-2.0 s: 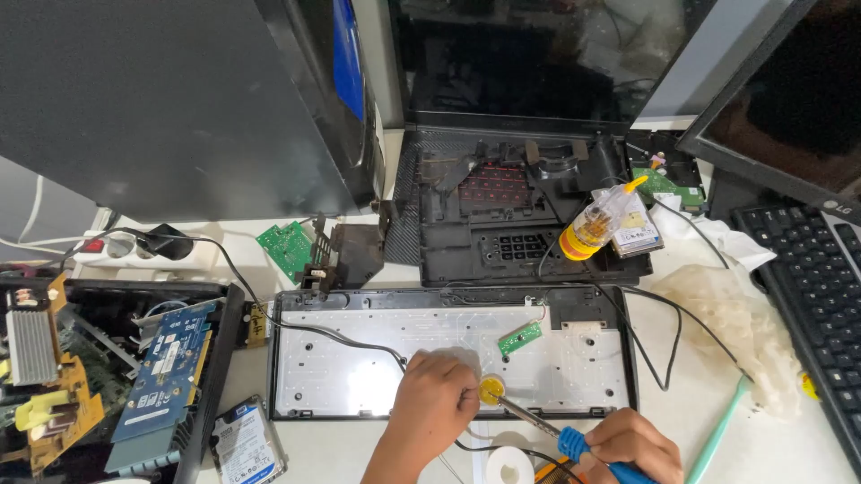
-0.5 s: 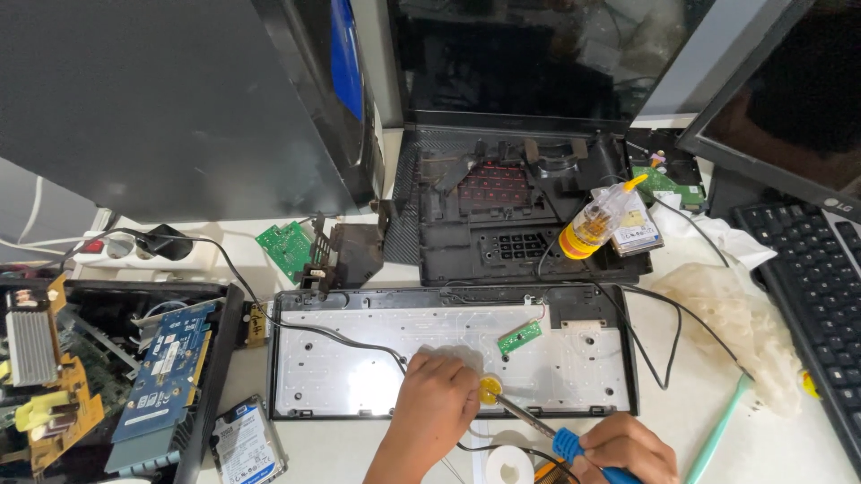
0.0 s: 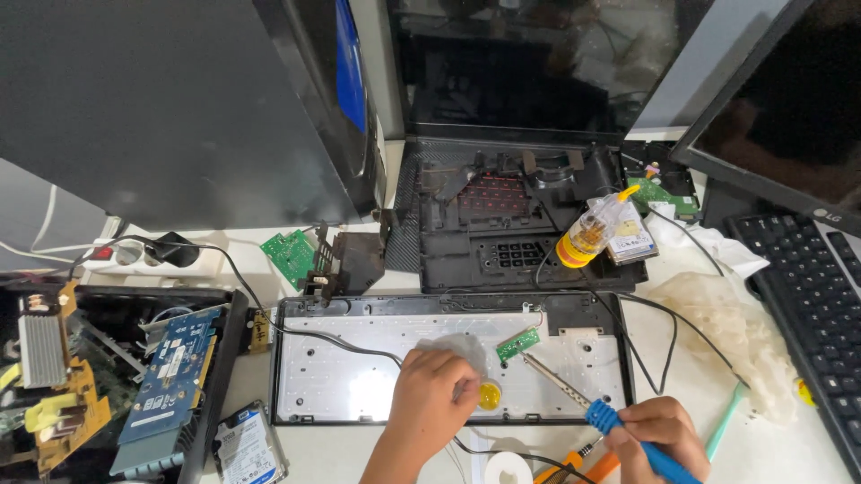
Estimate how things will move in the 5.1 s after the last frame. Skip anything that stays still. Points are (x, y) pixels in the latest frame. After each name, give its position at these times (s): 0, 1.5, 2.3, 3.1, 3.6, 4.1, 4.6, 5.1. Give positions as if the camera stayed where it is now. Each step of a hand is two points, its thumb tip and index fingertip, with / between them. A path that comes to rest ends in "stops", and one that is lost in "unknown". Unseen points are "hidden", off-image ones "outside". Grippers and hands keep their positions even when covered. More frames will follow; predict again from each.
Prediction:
blue-handled soldering iron: (600, 414) (577, 397) (576, 400) stops
left hand: (473, 381)/(464, 391) (478, 335)/(478, 347) (471, 337)/(476, 351) stops
right hand: (615, 419)/(626, 437) (589, 404)/(599, 418) (586, 406)/(597, 417) (584, 405)/(594, 417) (584, 404)/(594, 418) (581, 407)/(591, 421) stops

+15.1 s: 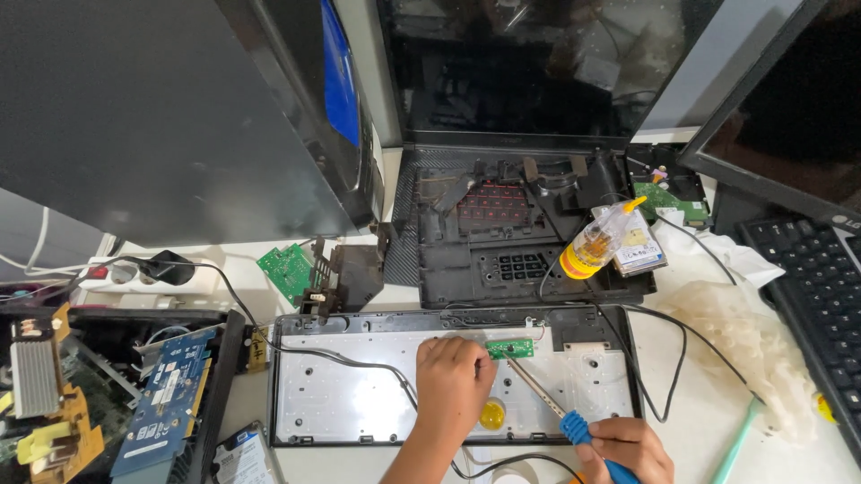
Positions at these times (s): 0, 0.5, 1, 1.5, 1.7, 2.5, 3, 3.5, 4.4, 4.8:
blue-handled soldering iron: (573, 425) (571, 425) (571, 427) (568, 429) (567, 429) (550, 439) (554, 432) (559, 427) (543, 438) (545, 435)
left hand: (475, 356)/(479, 367) (474, 356)/(479, 369) (474, 357)/(479, 370) (475, 356)/(478, 371) (474, 356)/(478, 371) (477, 358)/(480, 369) (484, 357)/(486, 351) (479, 356)/(483, 345) (485, 356)/(486, 350) (487, 357)/(486, 352)
right hand: (585, 439)/(591, 448) (582, 441)/(589, 448) (584, 439)/(589, 448) (578, 441)/(587, 453) (577, 441)/(586, 453) (546, 469)/(552, 467) (573, 454)/(572, 449) (561, 446)/(571, 463) (536, 460)/(547, 459) (542, 468)/(549, 453)

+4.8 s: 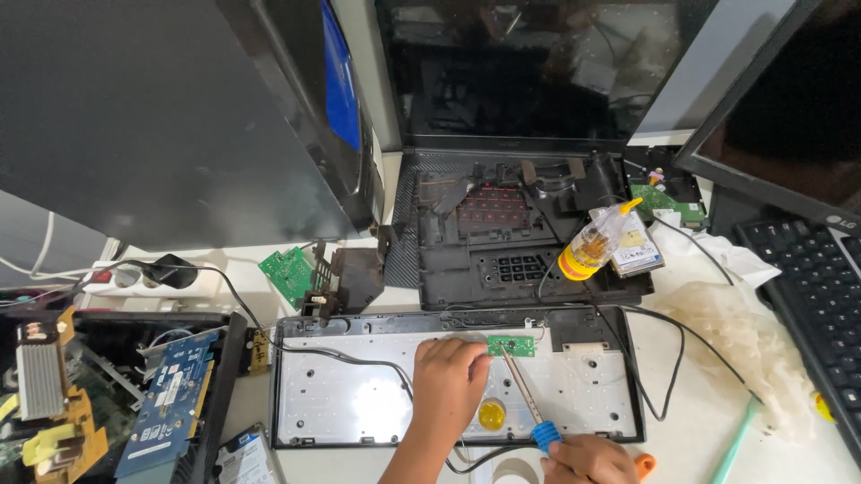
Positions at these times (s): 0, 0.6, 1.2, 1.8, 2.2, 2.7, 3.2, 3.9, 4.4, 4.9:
blue-handled soldering iron: (545, 434) (554, 436) (552, 433) (553, 432) (557, 428) stops
right hand: (542, 467)/(549, 452) (555, 465)/(556, 456) (547, 464)/(553, 468) (548, 468)/(558, 462) (554, 446)/(566, 459) (565, 443)/(574, 452) (567, 440)/(575, 452) (570, 439)/(578, 448) (571, 436)/(579, 448) (561, 440)/(569, 448)

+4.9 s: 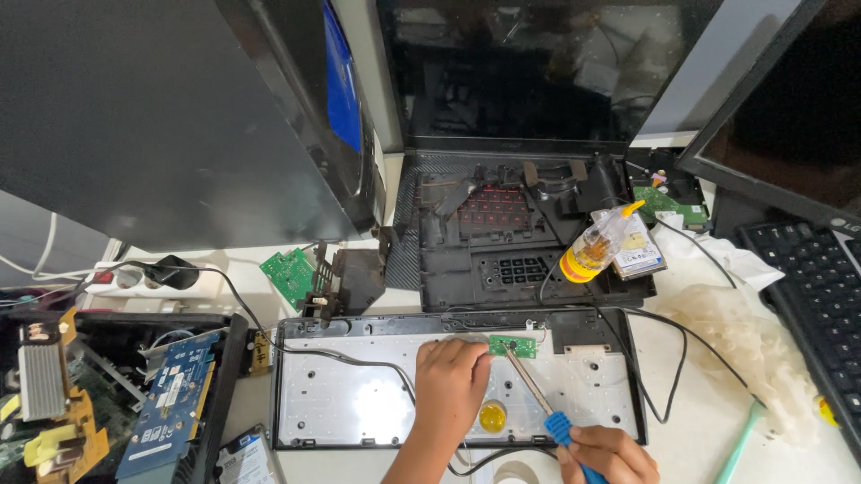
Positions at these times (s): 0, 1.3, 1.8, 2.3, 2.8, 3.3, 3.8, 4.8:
right hand: (561, 443)/(570, 451) (573, 439)/(579, 450) (575, 438)/(585, 445) (579, 437)/(588, 447) (557, 448)/(561, 463) (544, 466)/(554, 464) (560, 469)/(574, 449) (547, 466)/(562, 462)

